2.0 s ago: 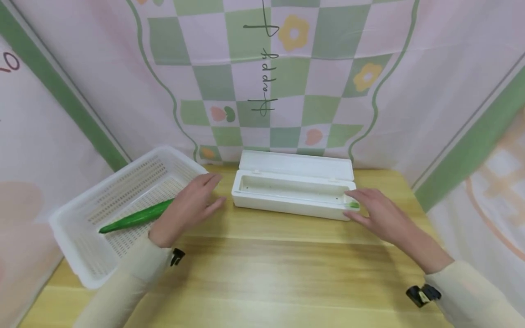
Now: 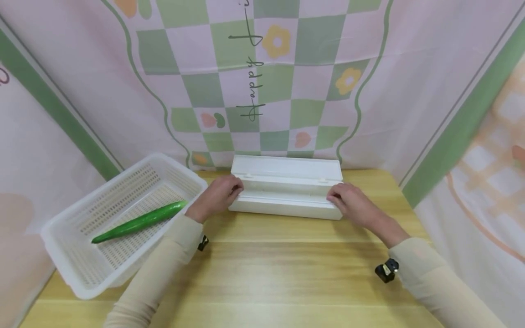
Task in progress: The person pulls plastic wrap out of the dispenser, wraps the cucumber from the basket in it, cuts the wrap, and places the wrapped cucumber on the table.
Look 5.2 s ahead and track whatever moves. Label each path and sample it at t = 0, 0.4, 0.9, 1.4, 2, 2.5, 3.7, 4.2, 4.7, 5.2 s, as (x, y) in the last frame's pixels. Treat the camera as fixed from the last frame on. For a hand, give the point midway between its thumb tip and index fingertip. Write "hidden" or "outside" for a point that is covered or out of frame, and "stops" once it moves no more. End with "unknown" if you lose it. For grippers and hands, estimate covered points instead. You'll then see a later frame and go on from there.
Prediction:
clear plastic wrap sheet: hidden hidden hidden (286, 187) (287, 180) (288, 175) (291, 165) (292, 170) (291, 208) (288, 245)
left hand: (254, 191) (254, 192) (252, 185) (250, 179) (248, 172) (246, 162) (241, 141) (235, 149) (229, 222) (229, 281)
right hand: (339, 200) (337, 201) (342, 192) (345, 184) (351, 176) (356, 166) (370, 144) (384, 155) (395, 223) (376, 290)

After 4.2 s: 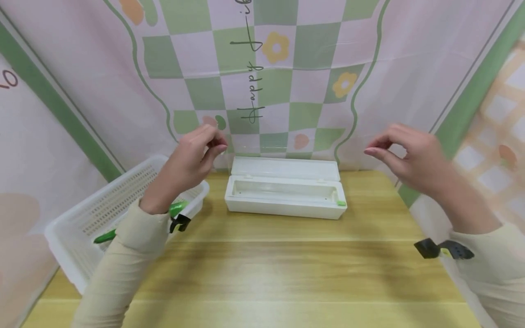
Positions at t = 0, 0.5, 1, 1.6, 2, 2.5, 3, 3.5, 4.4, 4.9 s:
clear plastic wrap sheet: (291, 169) (291, 205) (288, 242) (285, 252) stops
left hand: (236, 149) (231, 218) (231, 276) (242, 287) (239, 289) (232, 295) (236, 265) (217, 222) (154, 208) (144, 224)
right hand: (378, 153) (389, 218) (372, 283) (348, 297) (345, 301) (352, 311) (353, 267) (362, 210) (352, 207) (352, 205)

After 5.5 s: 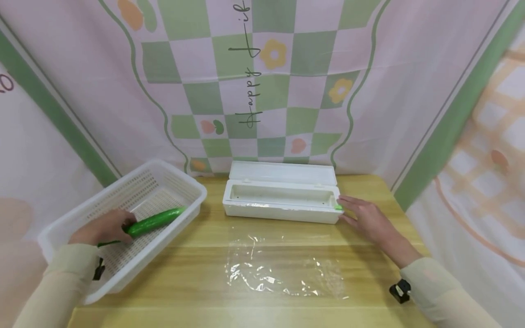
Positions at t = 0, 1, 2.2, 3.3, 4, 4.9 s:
green cucumber: (139, 227) (139, 210) (177, 191) (257, 214) (284, 244) (288, 268)
left hand: (146, 236) (139, 215) (179, 196) (254, 219) (281, 248) (284, 271)

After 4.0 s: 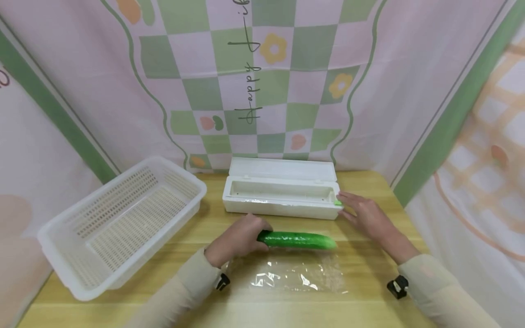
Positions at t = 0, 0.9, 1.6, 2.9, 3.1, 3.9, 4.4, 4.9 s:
green cucumber: (285, 240) (289, 264) (287, 266) (287, 266) (287, 266) (287, 266) (287, 266) (287, 262)
clear plastic wrap sheet: (285, 256) (285, 256) (285, 256) (285, 256) (285, 256) (287, 247) (286, 245) (286, 242)
left hand: (281, 244) (284, 267) (282, 265) (241, 291) (242, 290) (242, 281) (241, 274) (241, 263)
right hand: (348, 204) (348, 204) (351, 213) (352, 294) (351, 292) (353, 285) (354, 279) (353, 271)

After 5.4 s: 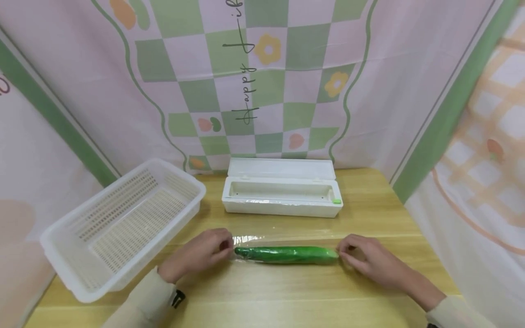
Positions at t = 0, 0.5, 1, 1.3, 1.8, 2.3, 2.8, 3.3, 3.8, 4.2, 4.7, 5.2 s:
green cucumber: (286, 255) (286, 255) (287, 254) (287, 252) (287, 251) (287, 253) (287, 254) (288, 253) (286, 250) (286, 249) (286, 244) (286, 243)
clear plastic wrap sheet: (284, 236) (283, 236) (284, 235) (284, 234) (284, 232) (284, 232) (284, 232) (284, 231) (283, 230) (283, 229) (283, 225) (283, 224)
left hand: (243, 251) (262, 252) (277, 256) (277, 254) (276, 253) (274, 252) (274, 254) (273, 248) (272, 248) (272, 248) (270, 245) (271, 242)
right hand: (349, 256) (346, 252) (346, 249) (338, 243) (322, 251) (322, 253) (319, 254) (322, 253) (321, 250) (322, 248) (322, 245) (322, 241)

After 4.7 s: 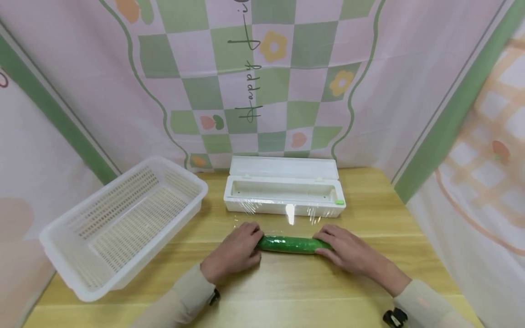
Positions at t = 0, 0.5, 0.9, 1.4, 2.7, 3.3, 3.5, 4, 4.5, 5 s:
green cucumber: (288, 244) (288, 243) (288, 240) (289, 238) (290, 232) (291, 230) (291, 230) (290, 227) (291, 224) (291, 222)
clear plastic wrap sheet: (285, 225) (286, 224) (286, 221) (286, 221) (286, 217) (287, 216) (287, 215) stops
left hand: (272, 244) (273, 242) (273, 239) (273, 241) (285, 227) (289, 228) (289, 227) (288, 225) (288, 223) (286, 219)
right hand: (325, 245) (325, 241) (324, 241) (326, 241) (316, 234) (316, 230) (317, 230) (314, 229) (314, 226) (314, 223)

